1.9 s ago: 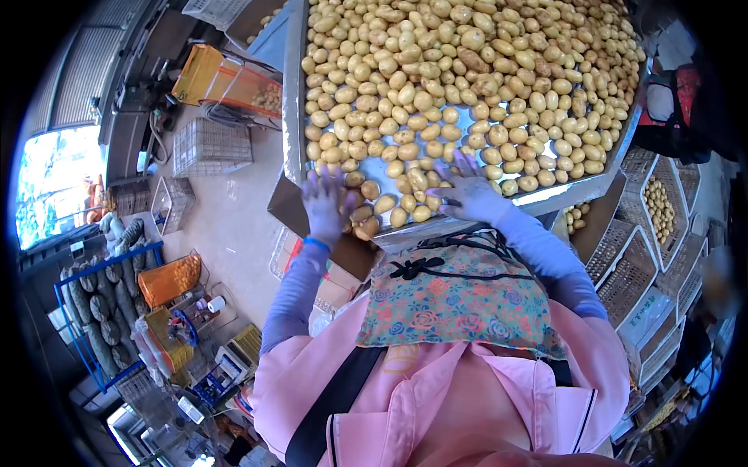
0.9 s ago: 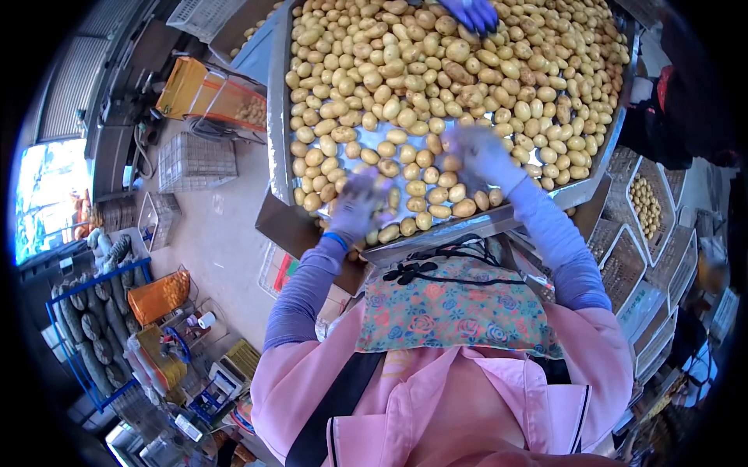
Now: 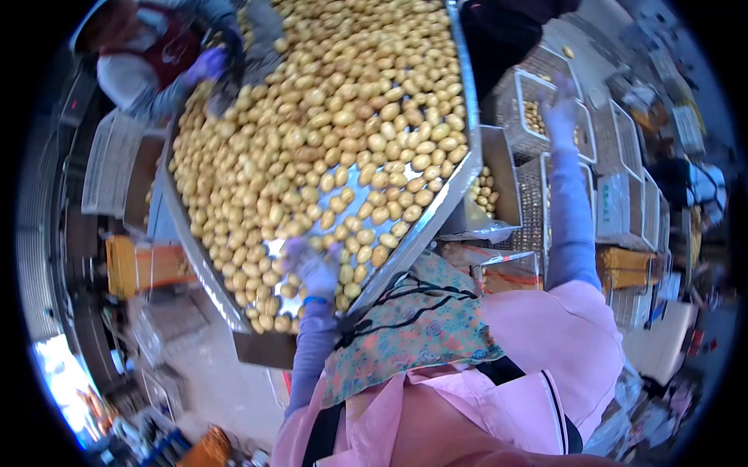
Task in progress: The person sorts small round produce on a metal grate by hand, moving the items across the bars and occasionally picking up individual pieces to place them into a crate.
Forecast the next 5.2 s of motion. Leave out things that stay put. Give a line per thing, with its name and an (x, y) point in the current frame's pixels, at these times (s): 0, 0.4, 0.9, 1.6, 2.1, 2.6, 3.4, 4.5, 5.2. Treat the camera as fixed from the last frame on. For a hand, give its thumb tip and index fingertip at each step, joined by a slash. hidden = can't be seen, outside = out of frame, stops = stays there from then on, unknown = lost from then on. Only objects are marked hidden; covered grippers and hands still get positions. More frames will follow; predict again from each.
left hand: (335, 247)/(301, 234) (304, 299)/(280, 282) (334, 240)/(319, 214) (359, 261)/(348, 233) (351, 233)/(329, 218) (307, 121)/(306, 116) (408, 211)/(397, 181) (346, 277)/(317, 258) (347, 284)/(330, 259)
right hand: (535, 92)/(552, 76) (354, 258)/(332, 242) (322, 202)/(317, 183) (421, 190)/(415, 170) (373, 125)/(361, 102) (373, 150)/(367, 144) (450, 166)/(423, 164) (299, 216)/(294, 208) (389, 241)/(370, 224)

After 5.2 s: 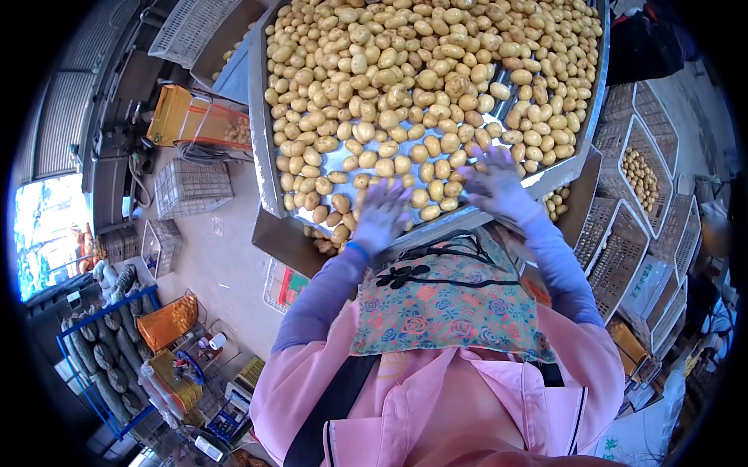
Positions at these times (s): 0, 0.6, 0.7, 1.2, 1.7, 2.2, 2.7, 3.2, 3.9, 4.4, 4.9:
handful of yellow potatoes: hidden hidden hidden hidden hidden (479, 156) (512, 191) hidden hidden hidden hidden
left hand: (408, 214)/(404, 182) (366, 156)/(341, 135) (399, 140)/(370, 120) (349, 203)/(332, 181) (399, 173)/(390, 145) (411, 127)/(402, 106) (508, 194)/(503, 142) (418, 198)/(410, 159) (382, 193)/(367, 167) (428, 200)/(421, 168) (385, 125)/(378, 108)
right hand: (472, 194)/(463, 168) (456, 131)/(455, 120) (439, 114)/(438, 92) (412, 194)/(403, 167) (411, 107)/(414, 90) (497, 132)/(483, 134) (512, 185)/(511, 158) (651, 138)/(644, 127) (409, 216)/(400, 204) (473, 153)/(472, 123) (419, 197)/(410, 176)

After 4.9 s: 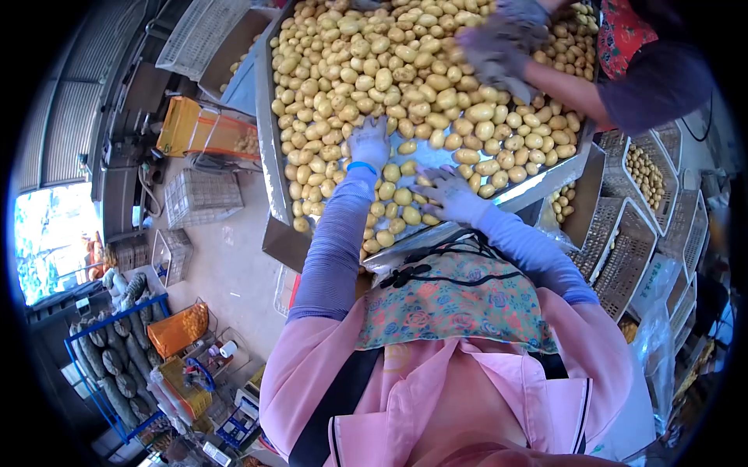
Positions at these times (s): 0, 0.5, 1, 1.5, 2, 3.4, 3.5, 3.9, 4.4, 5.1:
small yellow potato: hidden hidden hidden hidden hidden (497, 147) (517, 164) (511, 209) hidden hidden
left hand: (390, 130)/(382, 113) (437, 212)/(442, 181) (426, 201)/(415, 169) (390, 178)/(371, 157) (380, 156)/(372, 137) (404, 196)/(403, 175) (428, 188)/(437, 168) (487, 184)/(489, 159) (394, 219)/(396, 191) (374, 197)/(357, 173)
right hand: (424, 200)/(415, 179) (562, 203)/(556, 190) (486, 190)/(480, 169) (429, 217)/(423, 203) (432, 198)/(424, 172) (486, 152)/(485, 137) (503, 158)/(500, 146) (513, 204)/(508, 190) (619, 181)/(616, 173) (413, 223)/(401, 207)

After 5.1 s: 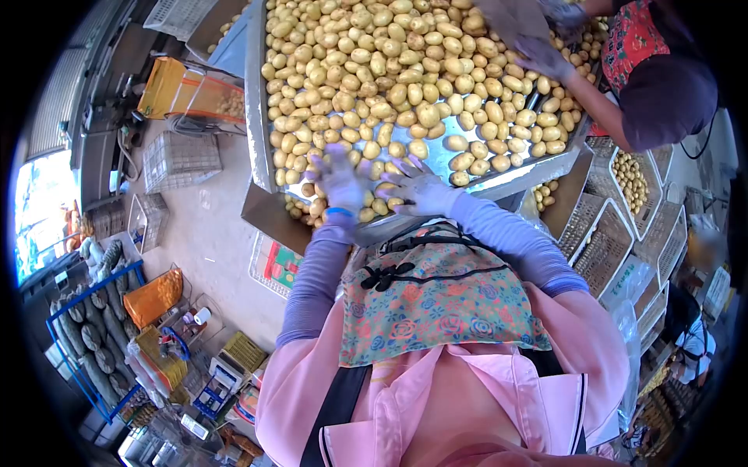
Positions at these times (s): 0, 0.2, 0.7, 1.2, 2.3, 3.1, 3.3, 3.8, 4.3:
handful of yellow potatoes: hidden hidden hidden hidden hidden (543, 194) (639, 223) hidden hidden
left hand: (359, 171)/(344, 146) (411, 187)/(408, 161) (387, 101)/(392, 82) (421, 95)/(420, 72) (381, 104)/(385, 87) (504, 166)/(506, 140) (459, 144)/(464, 126) (476, 140)/(468, 119) (458, 110)/(463, 90)
right hand: (397, 201)/(386, 184) (446, 175)/(441, 169) (445, 173)/(435, 153) (612, 174)/(596, 154) (428, 75)/(429, 68) (572, 195)/(555, 178) (655, 227)/(647, 202) (539, 175)/(523, 161) (612, 191)/(607, 180)

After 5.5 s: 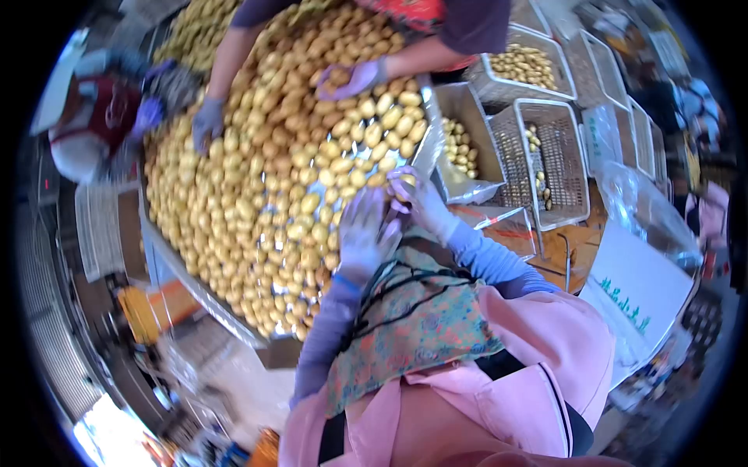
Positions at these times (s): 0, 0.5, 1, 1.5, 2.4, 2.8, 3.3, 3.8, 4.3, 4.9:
handful of yellow potatoes: hidden hidden hidden hidden (361, 207) (496, 214) hidden hidden hidden hidden
left hand: (395, 223)/(375, 193) (355, 244)/(330, 227) (322, 271)/(298, 261) (279, 207)/(271, 194) (353, 231)/(327, 213) (330, 296)/(320, 276) (334, 300)/(317, 282) (331, 276)/(309, 265) (324, 270)/(295, 262) (336, 292)/(313, 275)
right hand: (397, 183)/(393, 170) (447, 148)/(442, 124) (310, 228)/(303, 222) (308, 188)/(302, 183) (354, 194)/(340, 195) (509, 194)/(490, 196) (407, 217)/(394, 199) (356, 272)/(342, 269) (349, 273)/(339, 274) (354, 233)/(330, 213)

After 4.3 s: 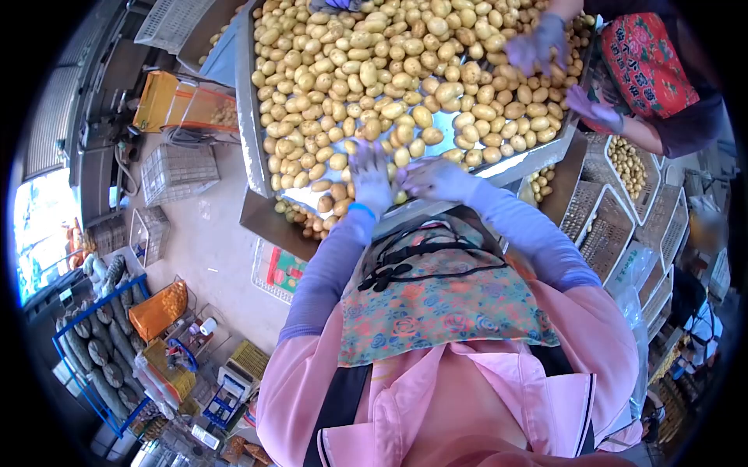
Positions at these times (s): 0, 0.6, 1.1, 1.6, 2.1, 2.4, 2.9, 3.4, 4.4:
left hand: (388, 171)/(370, 143) (387, 196)/(381, 165) (406, 172)/(392, 142) (386, 173)/(373, 148) (425, 180)/(419, 147) (366, 167)/(349, 143) (416, 140)/(406, 109) (438, 81)/(435, 68) (381, 191)/(389, 164)
right hand: (418, 188)/(407, 182) (450, 160)/(446, 128) (442, 186)/(429, 167) (448, 138)/(449, 122) (469, 176)/(465, 152) (403, 189)/(393, 160) (450, 90)/(437, 74) (453, 96)/(448, 67) (573, 166)/(577, 156)

